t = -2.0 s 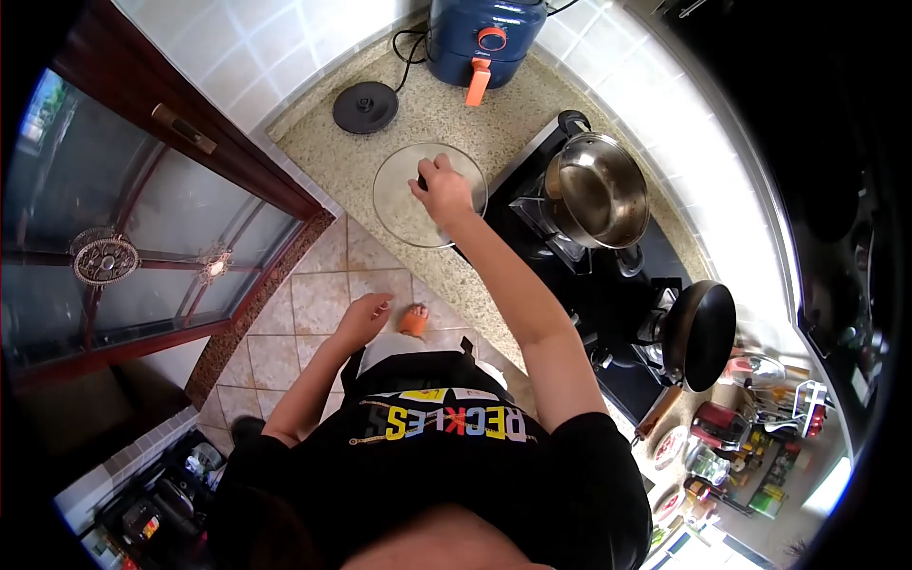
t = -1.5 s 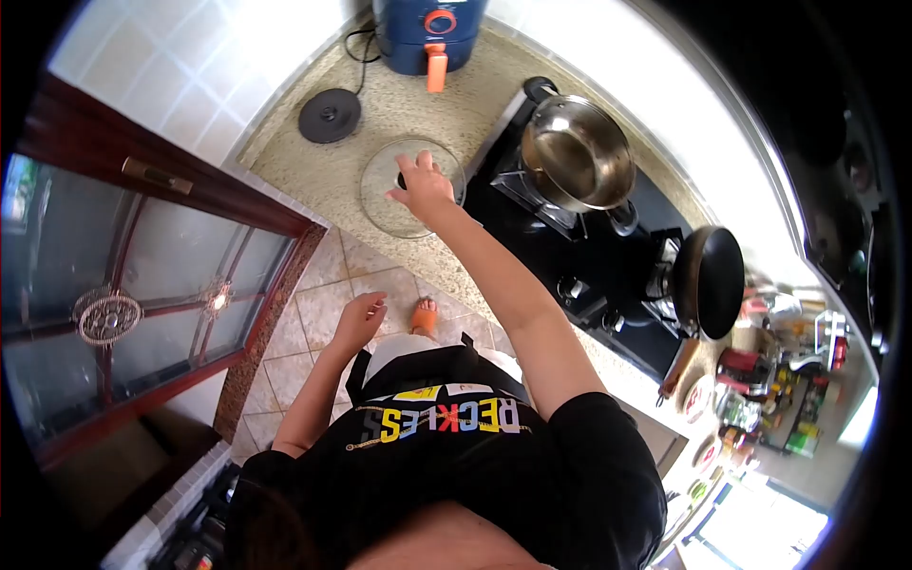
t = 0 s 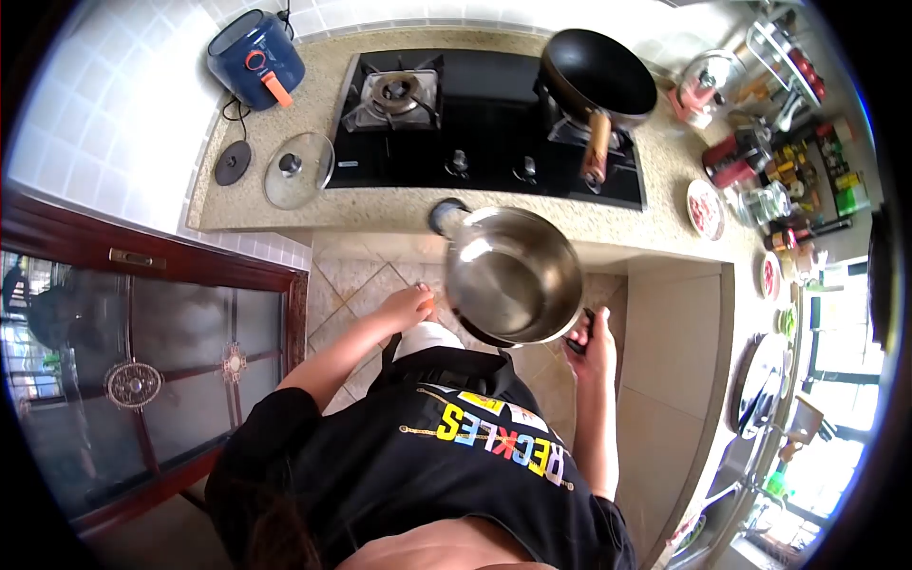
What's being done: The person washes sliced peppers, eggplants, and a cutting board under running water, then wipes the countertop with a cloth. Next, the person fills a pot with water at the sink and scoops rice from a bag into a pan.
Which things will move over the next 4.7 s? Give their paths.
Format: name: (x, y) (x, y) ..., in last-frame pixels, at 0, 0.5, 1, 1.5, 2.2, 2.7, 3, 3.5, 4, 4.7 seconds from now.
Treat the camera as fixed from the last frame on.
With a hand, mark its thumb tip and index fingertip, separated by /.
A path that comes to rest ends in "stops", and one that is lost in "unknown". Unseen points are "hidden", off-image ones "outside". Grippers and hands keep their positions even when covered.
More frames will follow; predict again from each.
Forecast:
stainless steel pot: (513, 276) (665, 452) (711, 499) (731, 486) (716, 521) (723, 509) (714, 521) (710, 522) (715, 534) (730, 534)
left hand: (428, 312)/(430, 301) (587, 395)/(593, 382) (676, 409)/(678, 402) (733, 432)/(735, 429) (756, 477)/(762, 479) (753, 471)/(760, 471) (752, 476)/(764, 471) (764, 480)/(766, 469) (753, 484)/(751, 478) (727, 481)/(723, 481)
right hand: (607, 310)/(587, 321) (672, 514)/(662, 509) (691, 550)/(691, 541) (714, 529)/(716, 521) (697, 558)/(698, 551) (702, 546)/(704, 539) (692, 555)/(695, 548) (688, 556)/(691, 549) (701, 565)/(701, 559) (731, 542)/(726, 548)

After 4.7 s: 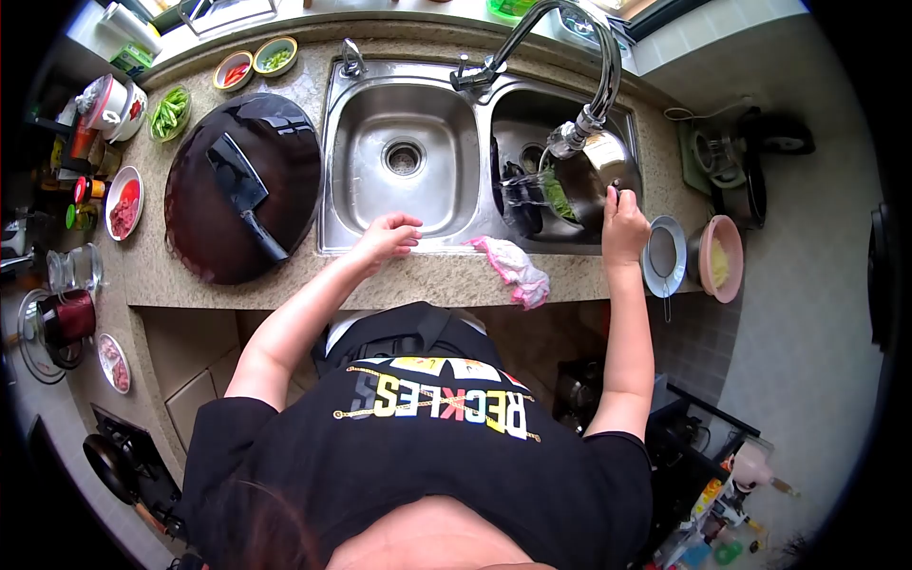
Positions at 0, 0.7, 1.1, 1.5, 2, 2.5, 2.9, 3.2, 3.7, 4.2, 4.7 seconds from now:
stainless steel pot: (587, 178) (594, 221) (458, 202) (417, 154) (406, 162) (398, 150) stops
left hand: (415, 229)/(420, 225) (379, 247)/(387, 240) (348, 239)/(356, 231) (323, 249)/(329, 239) (346, 238)/(351, 229) (342, 226)/(346, 216) (334, 105)/(335, 91) (324, 195)/(328, 183) (316, 222)/(320, 210) (368, 235)/(375, 222) (505, 378)/(517, 374)
right hand: (611, 187)/(621, 203) (666, 232)/(656, 249) (552, 190)/(540, 208) (485, 168)/(471, 176) (431, 211)/(415, 205) (367, 208)/(370, 201) (391, 151)/(389, 154) (356, 67)/(367, 67) (363, 68)/(352, 57) (456, 245)/(457, 232) (485, 414)/(492, 405)

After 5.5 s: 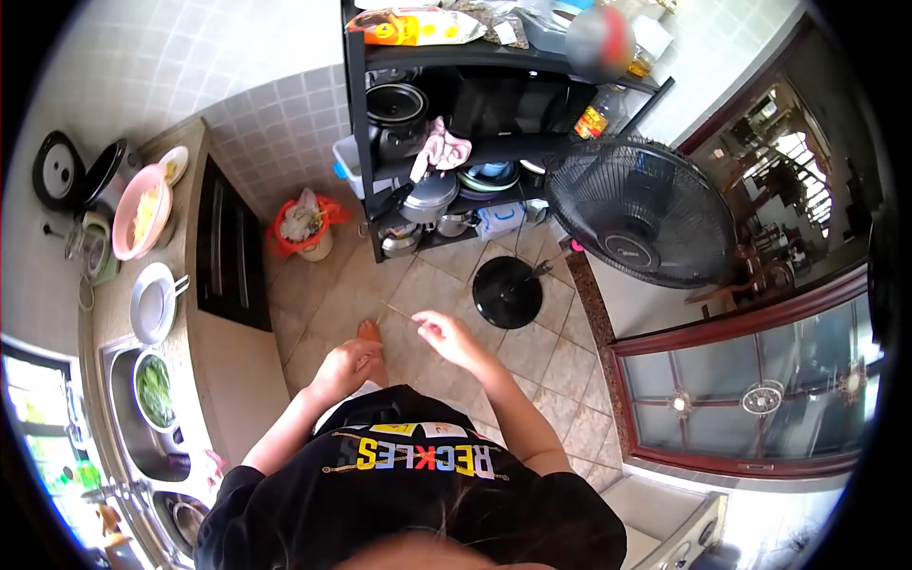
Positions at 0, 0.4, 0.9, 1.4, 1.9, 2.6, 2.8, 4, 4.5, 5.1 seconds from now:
smartphone: hidden (609, 62) (609, 62) (616, 65) (647, 60) outside outside (617, 70) (614, 66) hidden
left hand: (374, 362)/(376, 348) (354, 223)/(361, 213) (335, 179)/(338, 172) (375, 144)/(375, 141) (367, 151)/(369, 145) (349, 169)/(352, 161) (347, 170)/(349, 163) (371, 158)/(371, 150) (366, 159)/(366, 151) (339, 186)/(341, 177)
right hand: (420, 332)/(416, 320) (523, 74)/(544, 70) (599, 64)/(627, 67) (603, 68)/(616, 60) (631, 59)/(646, 85) (491, 1)/outside (485, 1)/outside (609, 75)/(633, 85) (621, 65)/(633, 67) (568, 93)/(577, 101)

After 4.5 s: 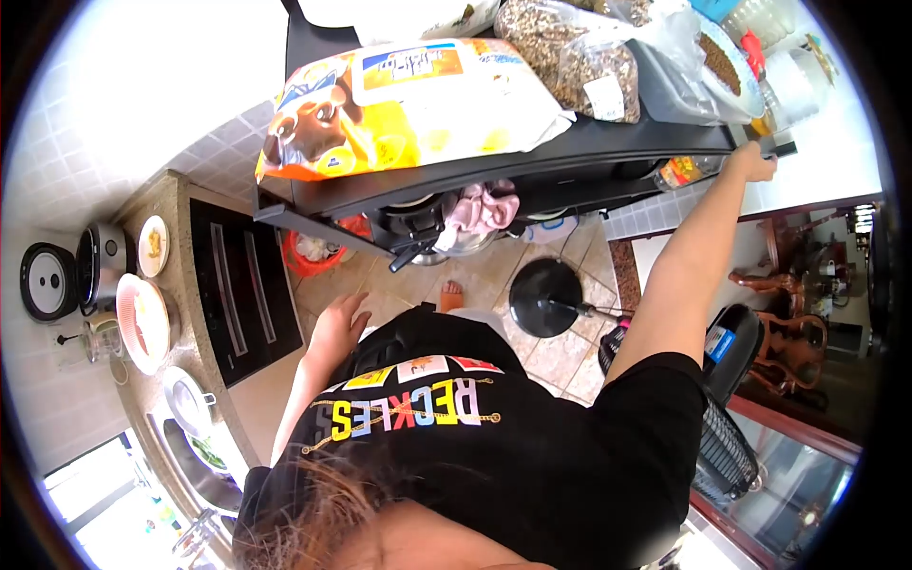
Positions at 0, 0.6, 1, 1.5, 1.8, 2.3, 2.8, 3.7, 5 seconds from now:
left hand: (367, 316)/(365, 296) (341, 351)/(340, 332) (330, 358)/(332, 342) (359, 377)/(362, 358) (388, 392)/(391, 380) (407, 416)/(405, 401) (389, 369)/(386, 359) (418, 400)/(412, 392) (315, 526)/(323, 507)
right hand: (753, 141)/(767, 147) (676, 199)/(683, 207) (484, 328)/(494, 324) (492, 370)/(496, 365) (489, 380)/(490, 375) (501, 330)/(499, 328) (521, 221)/(537, 214) (539, 184)/(538, 188) (337, 503)/(333, 496)

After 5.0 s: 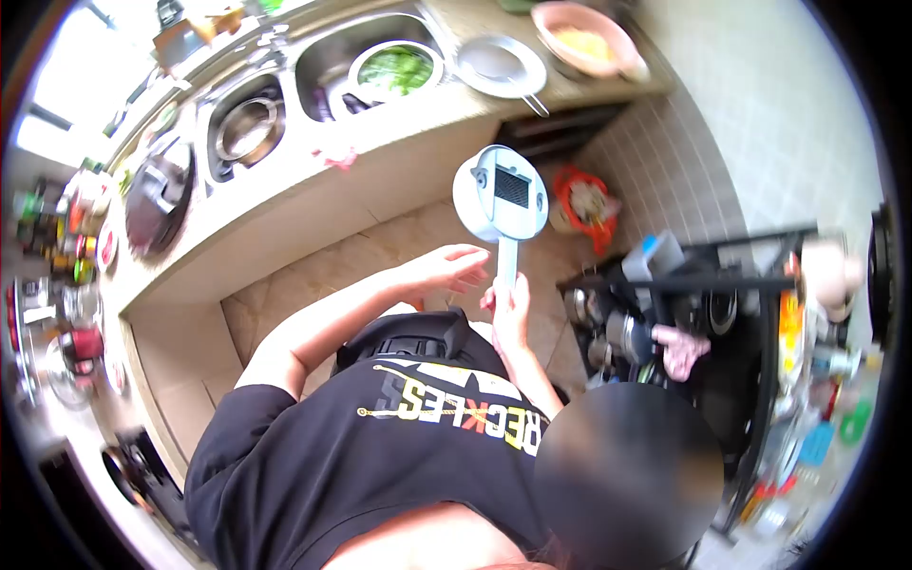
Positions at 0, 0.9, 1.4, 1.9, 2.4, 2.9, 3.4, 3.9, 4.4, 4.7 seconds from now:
blue plastic scoop with handle: (489, 199) (326, 173) (340, 171) (359, 176) (326, 182) (323, 177) (381, 158) (443, 179) (457, 200) (506, 231)
blue grater lid: (510, 191) (342, 155) (419, 124) (383, 171) (390, 176) (379, 167) (425, 173) (551, 275) (615, 393) (649, 401)
blue strainer basket: hidden hidden (350, 159) (365, 134) (419, 143) (401, 134) (470, 176) (578, 297) (623, 400) (655, 404)
left hand: (483, 255)/(489, 261) (335, 221)/(349, 231) (337, 214)/(361, 219) (359, 222)/(375, 227) (377, 242)/(369, 230) (379, 236)/(370, 226) (406, 245)/(395, 220) (440, 261)/(433, 245) (459, 273)/(450, 263) (509, 296)/(501, 293)
right hand: (499, 282)/(501, 274) (376, 212)/(353, 164) (416, 175)/(418, 138) (403, 212)/(388, 183) (419, 212)/(396, 188) (426, 216)/(438, 181) (417, 209)/(409, 207) (537, 291)/(522, 286) (607, 392)/(604, 386) (642, 406)/(640, 400)

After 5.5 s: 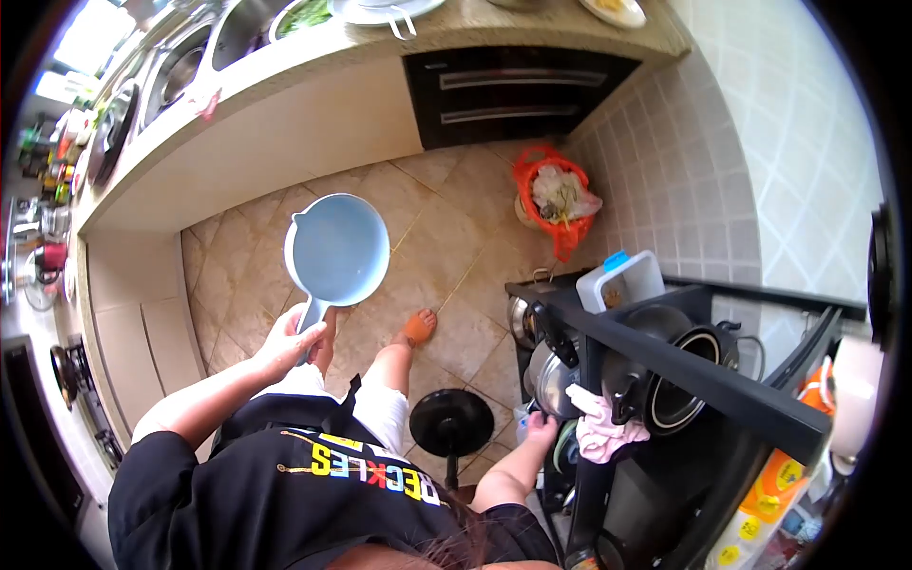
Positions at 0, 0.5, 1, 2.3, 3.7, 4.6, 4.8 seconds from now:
blue plastic scoop with handle: (338, 249) (63, 349) (102, 473) (37, 285) (35, 281) hidden hidden
left hand: (326, 324)/(320, 326) (150, 359)/(158, 357) (137, 446)/(142, 445) (101, 385)/(102, 381) (148, 440)/(154, 442) (227, 516)/(236, 517) (225, 524)/(232, 524)
right hand: (551, 416)/(546, 412) (382, 323)/(386, 316) (201, 296)/(200, 295) (62, 265)/(69, 265) (130, 391)/(133, 394) (189, 505)/(184, 506) (186, 506)/(183, 507)

